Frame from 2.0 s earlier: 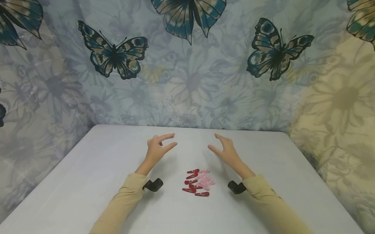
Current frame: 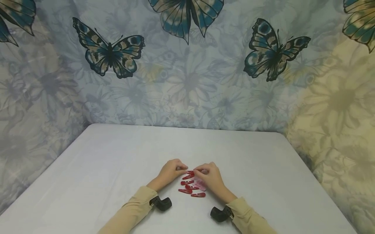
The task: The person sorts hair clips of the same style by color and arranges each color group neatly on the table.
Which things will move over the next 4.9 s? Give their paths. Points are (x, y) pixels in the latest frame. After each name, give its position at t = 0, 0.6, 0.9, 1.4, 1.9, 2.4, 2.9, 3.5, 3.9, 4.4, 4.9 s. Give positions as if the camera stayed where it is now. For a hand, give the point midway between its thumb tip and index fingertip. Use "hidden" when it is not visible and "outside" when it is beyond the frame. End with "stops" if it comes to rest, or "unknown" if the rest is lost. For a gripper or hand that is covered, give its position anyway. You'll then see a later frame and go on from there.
red hair clip: (190, 172) (188, 169) (186, 167) (187, 168) (186, 167) (184, 166) (168, 159) (133, 148) stops
left hand: (192, 170) (191, 169) (191, 168) (191, 169) (191, 168) (190, 166) (174, 158) (138, 148) (136, 150) stops

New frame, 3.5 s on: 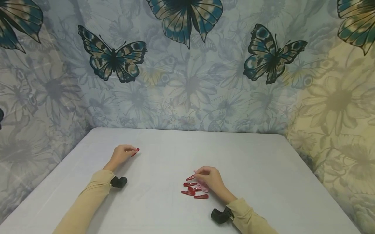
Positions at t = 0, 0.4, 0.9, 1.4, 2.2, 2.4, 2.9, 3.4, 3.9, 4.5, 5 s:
red hair clip: (191, 178) (192, 179) (193, 179) (193, 180) (191, 174) (187, 171) (173, 160) (155, 153) (147, 151) (143, 153) (140, 153)
right hand: (200, 176) (200, 177) (200, 177) (200, 177) (197, 172) (192, 168) (178, 156) (161, 150) (154, 149) (149, 151) (145, 151)

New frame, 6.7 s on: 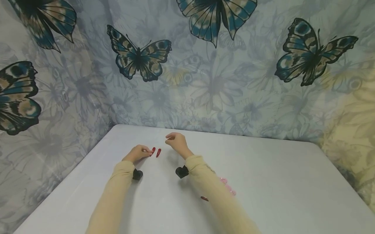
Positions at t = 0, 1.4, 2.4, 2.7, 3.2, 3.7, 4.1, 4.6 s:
red hair clip: (210, 191) (210, 191) (210, 191) (208, 191) (208, 189) (210, 179) (208, 176) (202, 170)
right hand: (171, 141) (207, 168) (211, 189) (212, 190) (212, 187) (214, 180) (212, 176) (206, 169)

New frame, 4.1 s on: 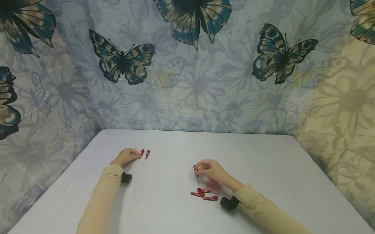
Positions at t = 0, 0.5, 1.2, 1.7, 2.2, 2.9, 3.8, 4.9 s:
red hair clip: (196, 171) (190, 166) (175, 158) (165, 153) (158, 152) (154, 153) stops
right hand: (200, 172) (194, 166) (179, 157) (169, 153) (162, 151) (158, 152) stops

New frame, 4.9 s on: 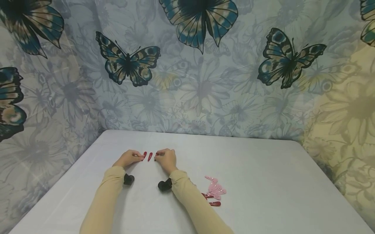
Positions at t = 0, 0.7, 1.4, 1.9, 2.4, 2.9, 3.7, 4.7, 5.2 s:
red hair clip: (208, 196) (208, 196) (208, 196) (208, 196) (208, 196) (203, 195) (204, 191) (189, 173) (180, 165)
right hand: (160, 155) (168, 150) (192, 166) (206, 193) (207, 195) (207, 195) (208, 188) (194, 171) (185, 164)

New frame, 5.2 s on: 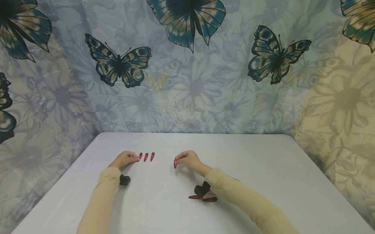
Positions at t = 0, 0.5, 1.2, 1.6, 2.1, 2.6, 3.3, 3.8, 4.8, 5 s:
red hair clip: (175, 163) (165, 155) (160, 154) stops
right hand: (181, 162) (170, 154) (165, 153) (162, 154) (164, 155) (164, 156) (164, 152) (164, 150) (195, 158) (200, 166)

